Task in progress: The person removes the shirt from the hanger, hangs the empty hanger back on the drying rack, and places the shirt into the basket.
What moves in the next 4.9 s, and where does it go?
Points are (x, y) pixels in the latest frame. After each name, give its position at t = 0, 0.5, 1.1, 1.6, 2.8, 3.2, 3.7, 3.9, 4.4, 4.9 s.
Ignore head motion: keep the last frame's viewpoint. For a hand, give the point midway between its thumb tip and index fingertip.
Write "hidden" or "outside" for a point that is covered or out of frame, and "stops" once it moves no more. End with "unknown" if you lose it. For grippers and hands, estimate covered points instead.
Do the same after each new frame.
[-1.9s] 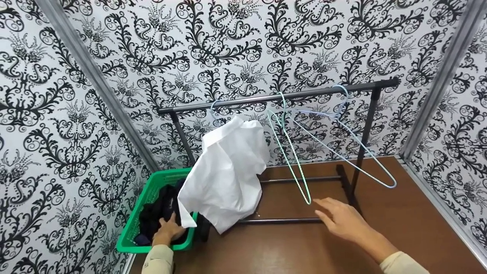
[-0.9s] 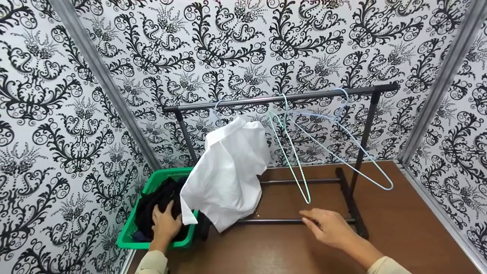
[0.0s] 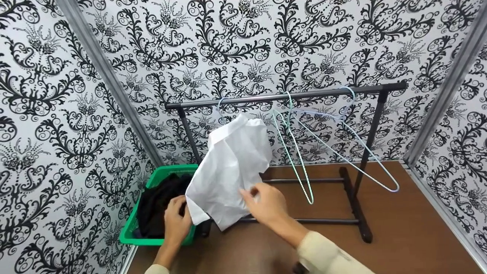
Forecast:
white shirt: (231, 172) (234, 174) (242, 184) (246, 175) (242, 176) (244, 182) (246, 187) (248, 187) (250, 189) (249, 192)
light blue wire hanger: (228, 134) (230, 136) (234, 139) (241, 140) (238, 148) (238, 158) (237, 164) stops
left hand: (191, 203) (207, 211) (205, 213) (206, 212) (207, 209) (213, 187) (231, 157) (236, 155) (237, 156) (242, 154)
right hand: (245, 197) (212, 166) (246, 166) (264, 156) (269, 163) (273, 170) (270, 173) (269, 174) (267, 175) (253, 170)

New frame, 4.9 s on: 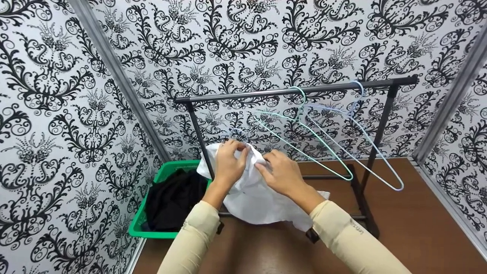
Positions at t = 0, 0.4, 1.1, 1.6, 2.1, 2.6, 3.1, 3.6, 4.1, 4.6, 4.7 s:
light blue wire hanger: (245, 161) (245, 161) (245, 161) (241, 160) (240, 159) (237, 159) (237, 157) (237, 156) (235, 158) stops
left hand: (249, 150) (250, 151) (249, 150) (242, 150) (236, 150) (231, 148) (227, 146) (223, 145) (220, 147) (222, 152) (222, 152)
right hand: (260, 165) (260, 164) (266, 165) (272, 167) (278, 170) (282, 171) (285, 172) (291, 173) (289, 170) (290, 166) (289, 165)

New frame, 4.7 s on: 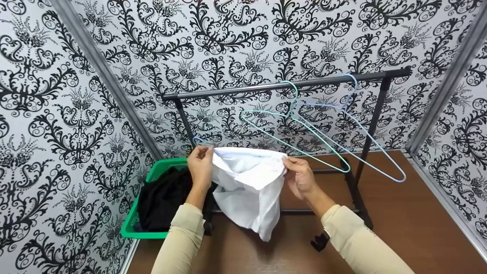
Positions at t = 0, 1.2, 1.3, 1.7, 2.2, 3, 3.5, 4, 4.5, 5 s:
light blue wire hanger: (228, 158) (228, 157) (228, 158) (227, 159) (229, 159) (239, 159) (241, 156) (244, 160) (246, 163) (251, 168)
left hand: (213, 150) (213, 152) (212, 152) (211, 152) (218, 151) (240, 147) (246, 147) (244, 151) (242, 154) (239, 157)
right hand: (282, 161) (278, 164) (278, 163) (280, 164) (274, 164) (270, 177) (272, 169) (278, 170) (281, 170) (285, 170)

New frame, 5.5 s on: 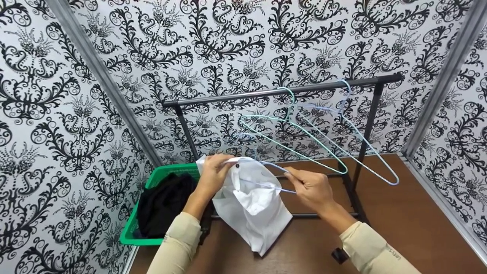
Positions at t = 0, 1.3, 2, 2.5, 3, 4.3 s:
light blue wire hanger: (253, 172) (269, 173) (273, 171) (273, 171) (275, 171) (256, 140)
left hand: (237, 163) (234, 163) (224, 159) (217, 161) (212, 161) (213, 168)
right hand: (287, 175) (300, 176) (302, 175) (302, 174) (302, 172) (287, 153)

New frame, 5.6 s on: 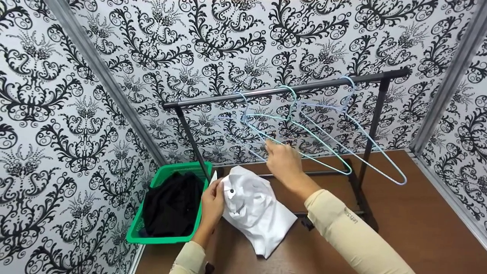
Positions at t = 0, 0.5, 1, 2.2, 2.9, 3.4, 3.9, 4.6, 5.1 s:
white shirt: (254, 209) (254, 209) (255, 209) (252, 207) (251, 207) (247, 205) (249, 198) (236, 194) (219, 188)
light blue wire hanger: (250, 137) (249, 137) (249, 137) (248, 136) (249, 134) (252, 133) (255, 133) (264, 137) (262, 136)
left hand: (226, 182) (226, 187) (234, 192) (258, 216) (252, 213) (245, 210) (234, 200) (218, 194) (199, 190)
right hand: (267, 146) (272, 152) (271, 148) (274, 150) (271, 149) (275, 144) (275, 145) (293, 169) (299, 185)

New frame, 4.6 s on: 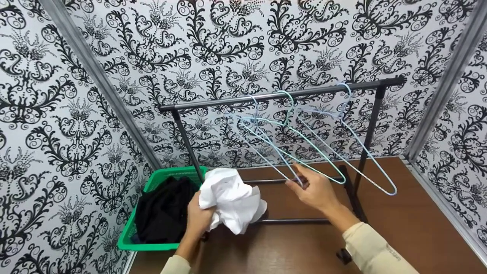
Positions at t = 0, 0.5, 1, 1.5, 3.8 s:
white shirt: (232, 199) (214, 193) (198, 190) (178, 193) (170, 203)
left hand: (214, 200) (194, 196) (175, 194) (153, 205) (184, 217)
right hand: (290, 176) (296, 191) (306, 193) (307, 196) (301, 205)

